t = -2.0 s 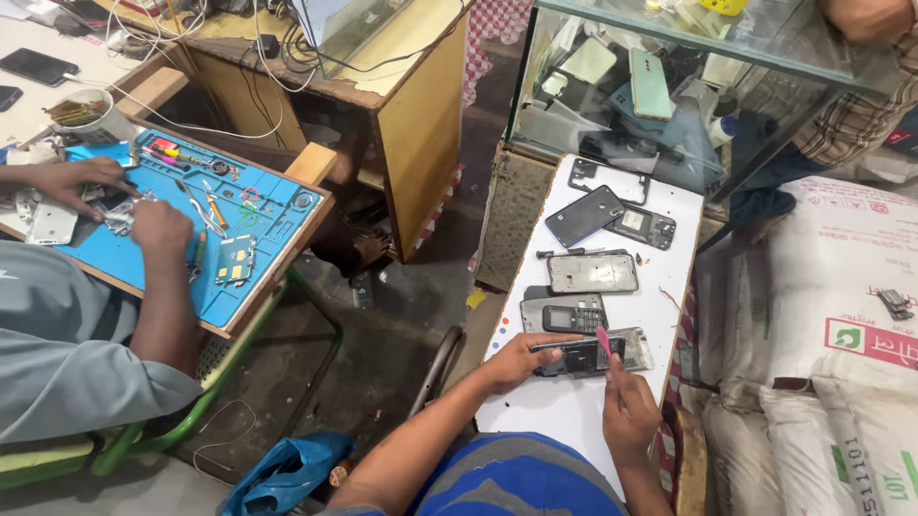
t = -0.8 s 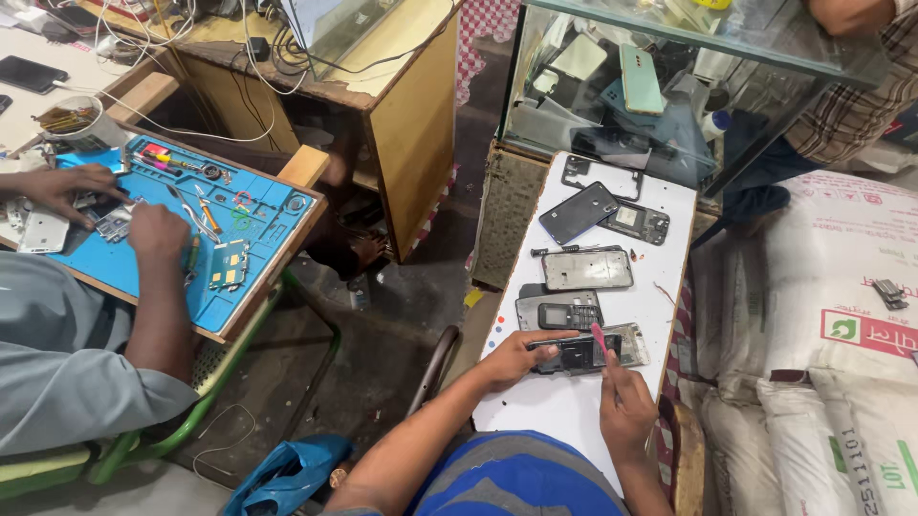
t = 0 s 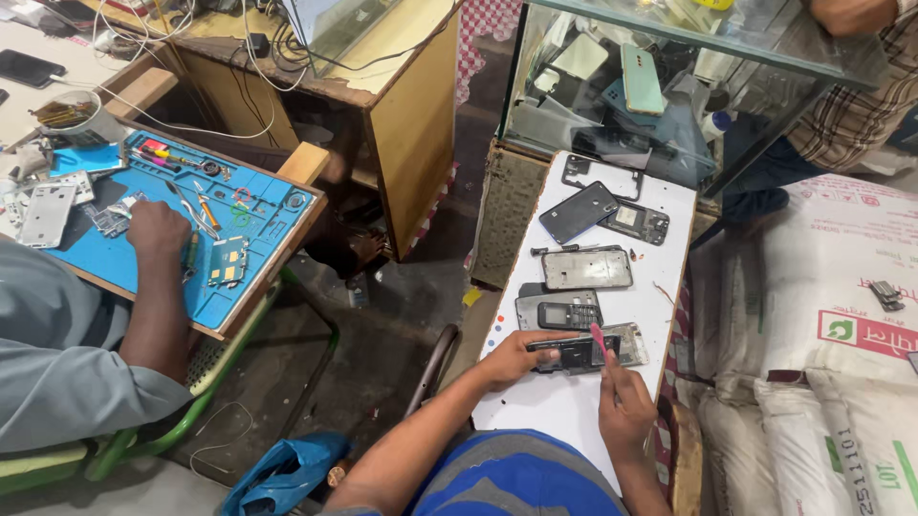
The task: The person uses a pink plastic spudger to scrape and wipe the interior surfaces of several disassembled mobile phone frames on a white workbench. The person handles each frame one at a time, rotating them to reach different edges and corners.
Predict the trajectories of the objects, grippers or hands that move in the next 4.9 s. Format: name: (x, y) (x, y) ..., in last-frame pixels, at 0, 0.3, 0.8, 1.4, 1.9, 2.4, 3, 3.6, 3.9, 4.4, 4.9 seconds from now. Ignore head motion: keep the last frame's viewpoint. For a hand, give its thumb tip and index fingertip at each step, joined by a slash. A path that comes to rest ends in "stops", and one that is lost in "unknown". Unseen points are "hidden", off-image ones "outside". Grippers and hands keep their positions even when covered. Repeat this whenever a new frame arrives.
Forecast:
pink plastic spudger: (601, 341) (603, 340) (603, 341) (606, 340) (606, 343) (580, 350) (570, 355) (578, 351) (585, 344) stops
black phone inner frame: (575, 353) (577, 352) (577, 352) (577, 353) (577, 354) (573, 353) (576, 354) (571, 342) (571, 339) stops
left hand: (561, 357)/(576, 337) (561, 354)/(575, 337) (562, 355)/(577, 338) (562, 355)/(577, 339) (561, 354)/(575, 339) (557, 354)/(571, 338) (561, 351)/(574, 339) (548, 333)/(567, 323) (546, 329)/(566, 320) (539, 323)/(558, 318) (538, 321)/(556, 317)
right hand: (603, 372)/(610, 350) (605, 372)/(611, 349) (605, 372)/(611, 350) (606, 372)/(614, 351) (607, 372)/(613, 351) (594, 373)/(593, 357) (593, 380)/(586, 360) (594, 379)/(590, 364) (596, 375)/(595, 367) (600, 374)/(599, 365) (596, 375)/(597, 353)

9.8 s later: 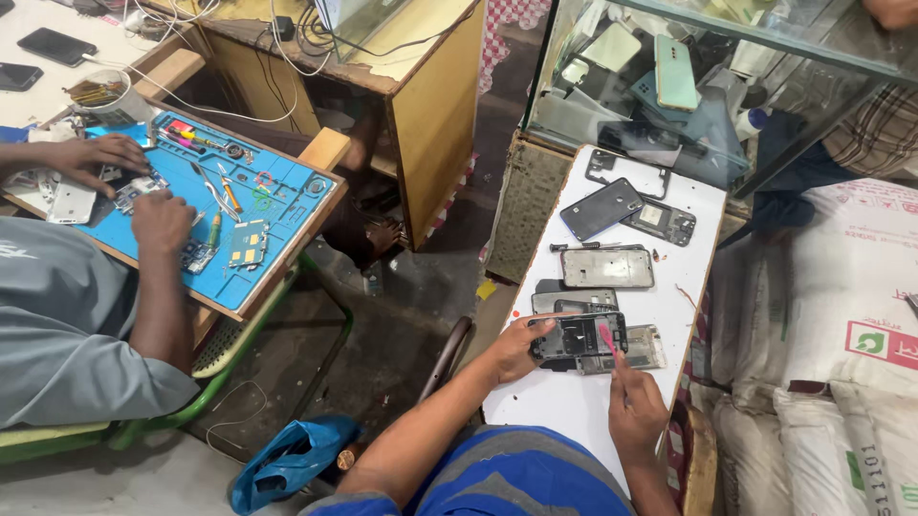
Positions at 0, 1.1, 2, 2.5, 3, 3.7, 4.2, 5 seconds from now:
pink plastic spudger: (610, 341) (621, 336) (624, 337) (625, 330) (625, 338) (612, 339) (613, 337) (600, 335)
black phone inner frame: (579, 337) (569, 328) (573, 327) (575, 323) (575, 330) (568, 330) (570, 329) (562, 329)
left hand: (551, 321)/(573, 317) (544, 313)/(565, 309) (545, 309)/(570, 306) (549, 307)/(574, 306) (551, 309)/(577, 308) (543, 310)/(571, 310) (542, 309)/(570, 309) (535, 309)/(560, 310)
right hand: (612, 372)/(619, 351) (620, 366)/(632, 345) (623, 365)/(637, 344) (623, 356)/(634, 338) (621, 365)/(634, 345) (612, 367)/(624, 349) (612, 365)/(623, 347) (603, 366)/(613, 348)

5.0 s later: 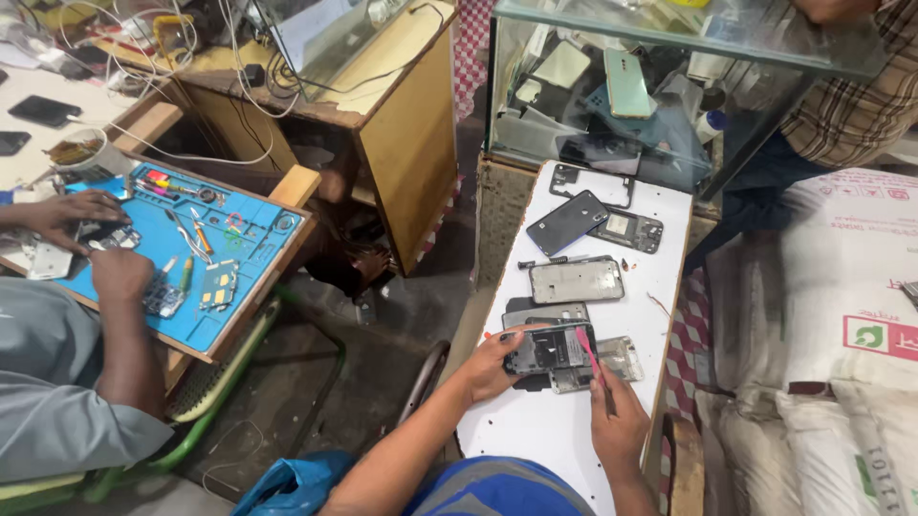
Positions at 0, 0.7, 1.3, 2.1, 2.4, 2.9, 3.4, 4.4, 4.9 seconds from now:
pink plastic spudger: (590, 351) (588, 349) (578, 346) (589, 353) (589, 352) (572, 358) (558, 363) (593, 362) (584, 369)
black phone inner frame: (549, 348) (547, 347) (549, 347) (561, 358) (563, 358) (564, 357) (567, 363) (575, 361) (581, 371)
left hand: (520, 330)/(547, 329) (520, 329)/(546, 326) (515, 333)/(547, 329) (534, 360)/(561, 343) (531, 356)/(560, 345) (533, 351)/(561, 342) (530, 344)/(564, 342) (545, 347)/(573, 345) (550, 352)/(581, 353)
right hand: (595, 382)/(604, 363) (592, 380)/(605, 357) (577, 378)/(578, 370) (591, 386)/(589, 364) (590, 386)/(591, 363) (587, 391)/(584, 372) (583, 392)/(577, 372) (602, 392)/(602, 370) (602, 397)/(599, 381)

